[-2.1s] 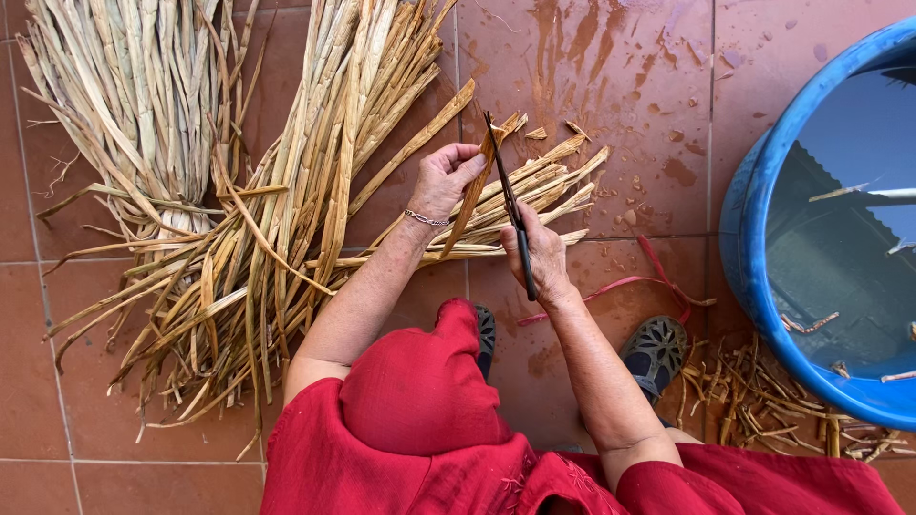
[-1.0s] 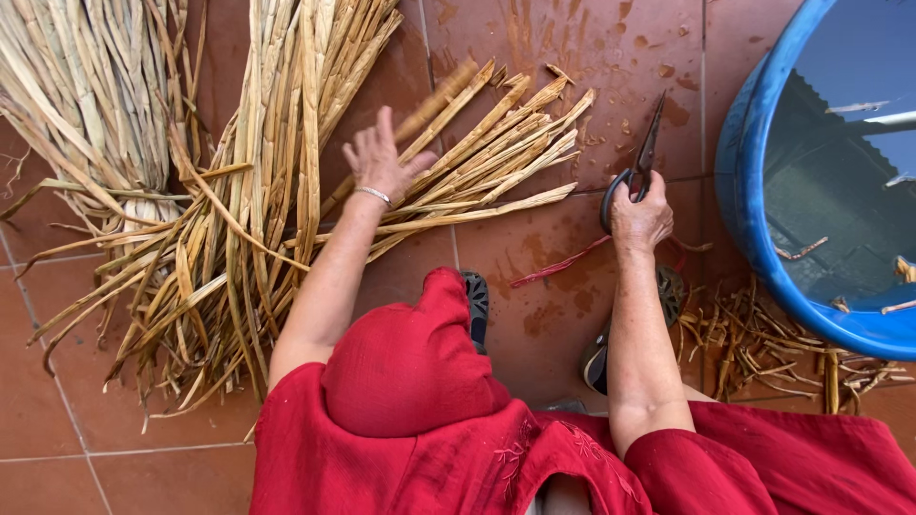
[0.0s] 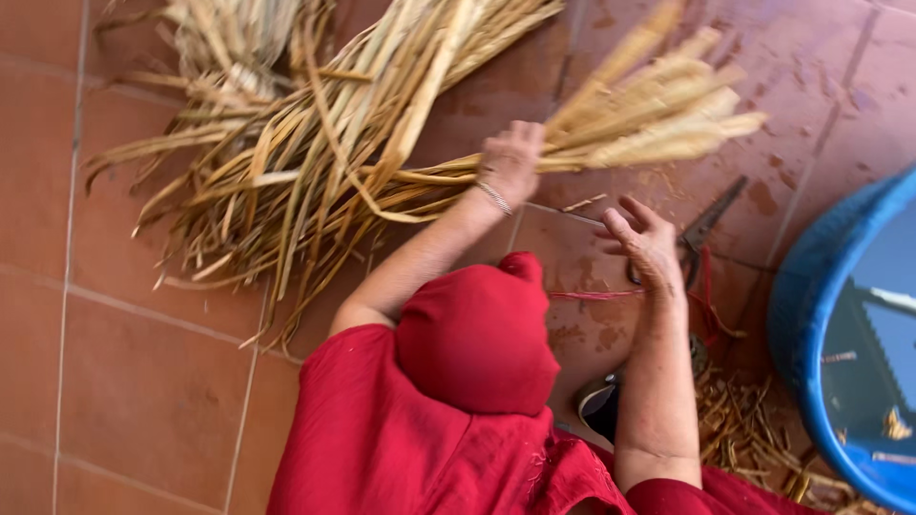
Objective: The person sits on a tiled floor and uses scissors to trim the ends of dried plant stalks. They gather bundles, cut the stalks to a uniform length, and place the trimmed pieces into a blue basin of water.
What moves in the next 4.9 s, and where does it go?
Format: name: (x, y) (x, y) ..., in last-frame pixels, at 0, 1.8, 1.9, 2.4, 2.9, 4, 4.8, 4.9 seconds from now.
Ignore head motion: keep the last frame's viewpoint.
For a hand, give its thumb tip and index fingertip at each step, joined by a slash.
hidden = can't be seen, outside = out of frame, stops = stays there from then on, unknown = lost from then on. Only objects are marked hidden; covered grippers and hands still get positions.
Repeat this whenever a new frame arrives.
small bunch of dried stalks: (551, 152) outside outside outside outside outside outside outside
left hand: (529, 163)/(532, 140) (802, 154)/(876, 60) (765, 64)/outside outside outside (909, 49)/outside outside outside
right hand: (614, 217)/(623, 203) outside outside outside (636, 24)/outside (750, 48)/outside (655, 2)/outside (645, 15)/outside

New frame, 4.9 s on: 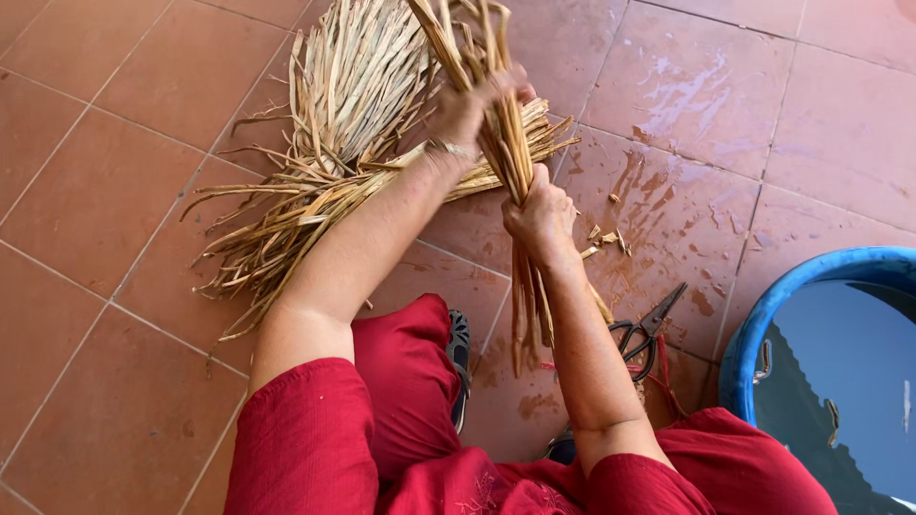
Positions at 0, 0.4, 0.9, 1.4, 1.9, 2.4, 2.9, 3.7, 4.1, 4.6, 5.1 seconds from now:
black scissors: (647, 326) (647, 326) (647, 326) (647, 326) (642, 319) (637, 321) (635, 318) (592, 235) (546, 232) (546, 231) (618, 216)
small bunch of dried stalks: (510, 150) (492, 144) (503, 164) (501, 172) (492, 159) (470, 140) (469, 142) (466, 157) (475, 159) (481, 162) (485, 168)
left hand: (515, 75)/(508, 72) (483, 37)/(491, 38) (487, 114)/(522, 78) (521, 155)/(525, 154) (512, 134)/(520, 132) (499, 128)/(496, 121) (496, 154)/(499, 147) (496, 157)/(491, 146) (501, 164)/(495, 153) (509, 169)/(504, 158) (505, 188)/(502, 181)
right hand: (517, 196)/(530, 178) (493, 197)/(506, 175) (482, 197)/(487, 185) (506, 201)/(504, 189) (631, 324)/(655, 323) (616, 330)/(651, 331) (612, 329)/(650, 332) (600, 237)/(581, 233) (540, 238)/(537, 227) (532, 239)/(541, 225) (621, 229)/(596, 206)

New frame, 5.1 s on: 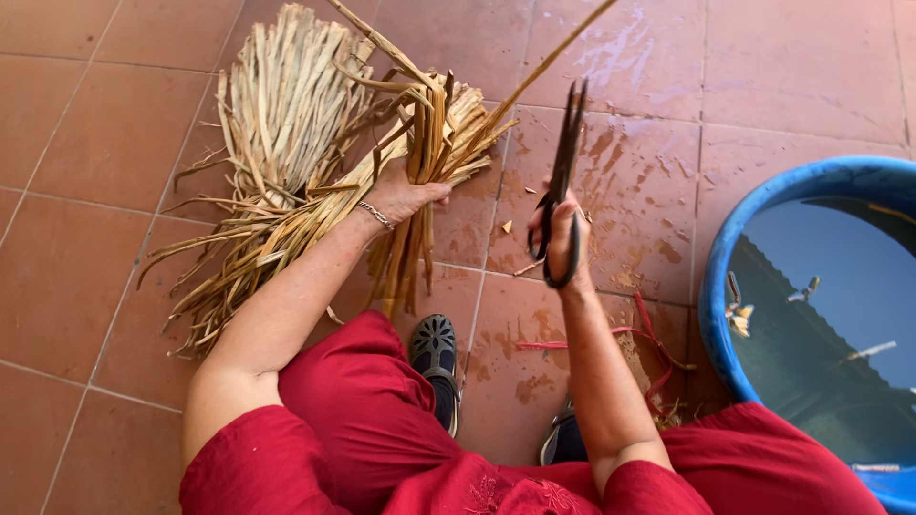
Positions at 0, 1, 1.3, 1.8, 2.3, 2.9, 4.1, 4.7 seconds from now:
black scissors: (558, 193) (545, 220) (508, 246) (485, 252) (493, 249) (491, 258) (464, 252) (498, 207)
small bunch of dried stalks: (425, 172) (346, 161) (336, 165) (339, 177) (343, 172) (334, 165) (351, 183) (385, 192)
left hand: (449, 187)/(446, 181) (375, 149)/(387, 166) (364, 138)/(386, 153) (357, 154)/(398, 161) (379, 161)/(395, 151) (375, 153)/(367, 160) (369, 158)/(386, 178) (412, 182)/(413, 197)
right hand: (566, 204)/(543, 186) (545, 220)/(538, 217) (495, 267)/(514, 237) (469, 269)/(496, 257) (478, 267)/(503, 247) (479, 274)/(505, 277) (449, 270)/(470, 262) (468, 224)/(508, 189)

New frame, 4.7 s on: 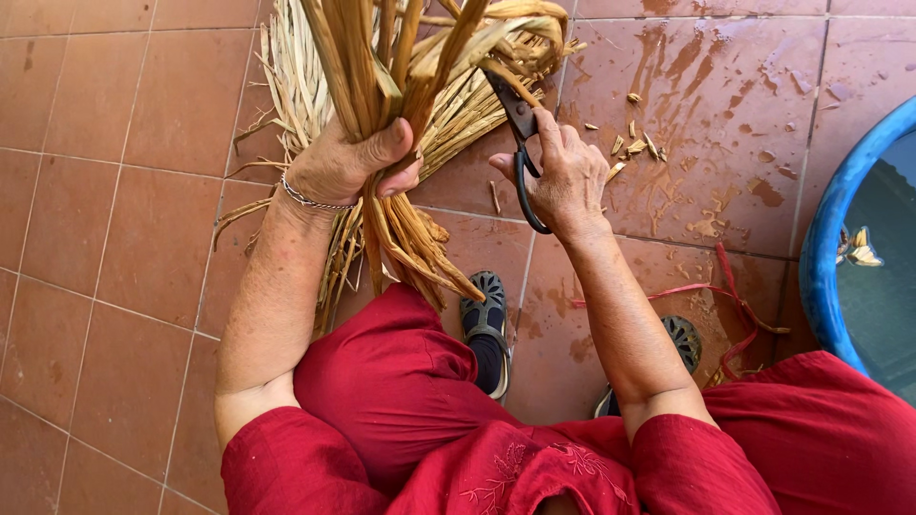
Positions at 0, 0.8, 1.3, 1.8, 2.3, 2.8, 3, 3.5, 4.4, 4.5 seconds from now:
black scissors: (522, 140) (598, 181) (574, 147) (612, 137) (660, 140) (668, 141) (668, 127) (661, 102) hidden hidden
small bunch of dried stalks: (379, 143) (268, 143) (320, 189) (300, 168) (173, 354) outside outside (428, 505) (387, 499) (354, 498)
left hand: (400, 132)/(411, 146) (259, 153)/(321, 116) (325, 238)/(359, 176) (328, 195)/(338, 103) (46, 404)/(76, 381) outside outside (458, 497)/(487, 501) (404, 423)/(363, 421) (376, 421)/(353, 422)
right hand: (492, 162)/(539, 112) (637, 196)/(562, 184) (614, 138)/(548, 147) (640, 114)/(584, 137) (699, 116)/(645, 143) (692, 105)/(642, 133) (695, 84)/(647, 126) (680, 68)/(642, 103) (614, 85)/(611, 93) (562, 122)/(577, 110)

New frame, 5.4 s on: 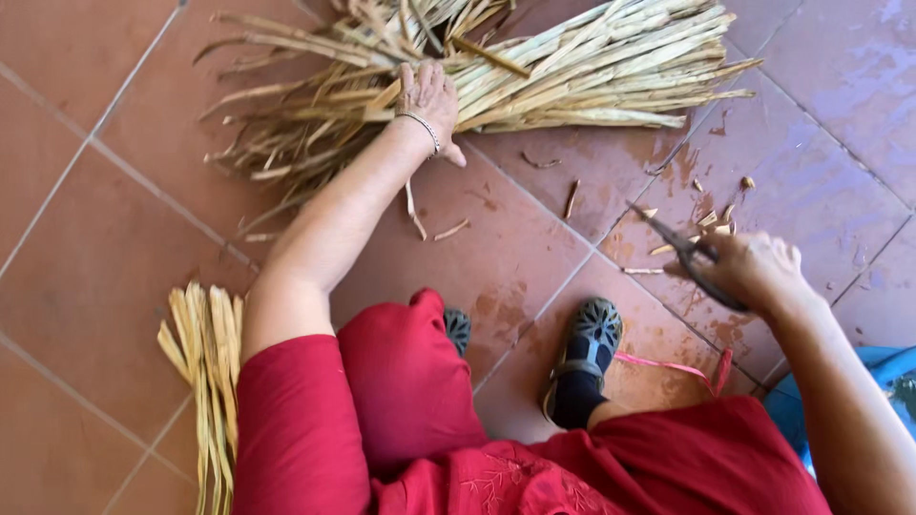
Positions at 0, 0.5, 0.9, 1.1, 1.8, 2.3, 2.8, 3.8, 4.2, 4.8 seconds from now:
black scissors: (687, 253) (689, 298) (679, 289) (678, 280) (664, 302) (651, 307) (644, 301) (642, 278) stops
large loose bundle of golden stalks: (479, 89) (467, 96) (481, 106) (471, 133) (478, 173) stops
tied bundle of pale stalks: (429, 17) (429, 17) (429, 17) (429, 17) outside outside outside stops
left hand: (457, 166)/(439, 76) (459, 153)/(468, 38) (445, 126)/(469, 73) (432, 144)/(474, 95) (449, 22)/outside (375, 5)/outside (471, 35)/(444, 46) (574, 222)/(571, 211) (581, 254)/(573, 238) (592, 251)/(590, 247)
right hand: (669, 269)/(698, 250) (677, 311)/(700, 302) (672, 302)/(690, 293) (671, 295)/(686, 285) (655, 307)/(670, 304) (645, 318)/(661, 313) (637, 311)/(651, 306) (657, 294)/(637, 262) (640, 303)/(633, 271) (649, 299)/(634, 265)

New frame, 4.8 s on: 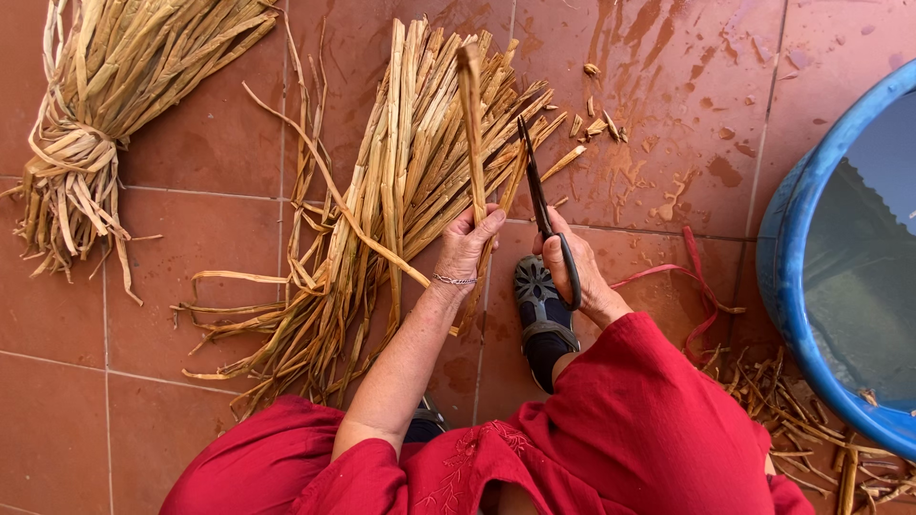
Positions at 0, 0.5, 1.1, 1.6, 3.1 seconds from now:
black scissors: (542, 217) (562, 216) (574, 203) (537, 235) (578, 220)
pair of dried stalks: (481, 193) (490, 199) (508, 218) (539, 193) (539, 193)
left hand: (499, 215)/(502, 210) (504, 218)/(510, 216) (505, 237)/(511, 226) (491, 189)/(490, 180) (463, 163)/(447, 140)
right hand: (552, 237)/(542, 202) (563, 224)/(546, 222) (575, 224)/(579, 187) (536, 254)/(534, 220) (568, 231)/(568, 222)

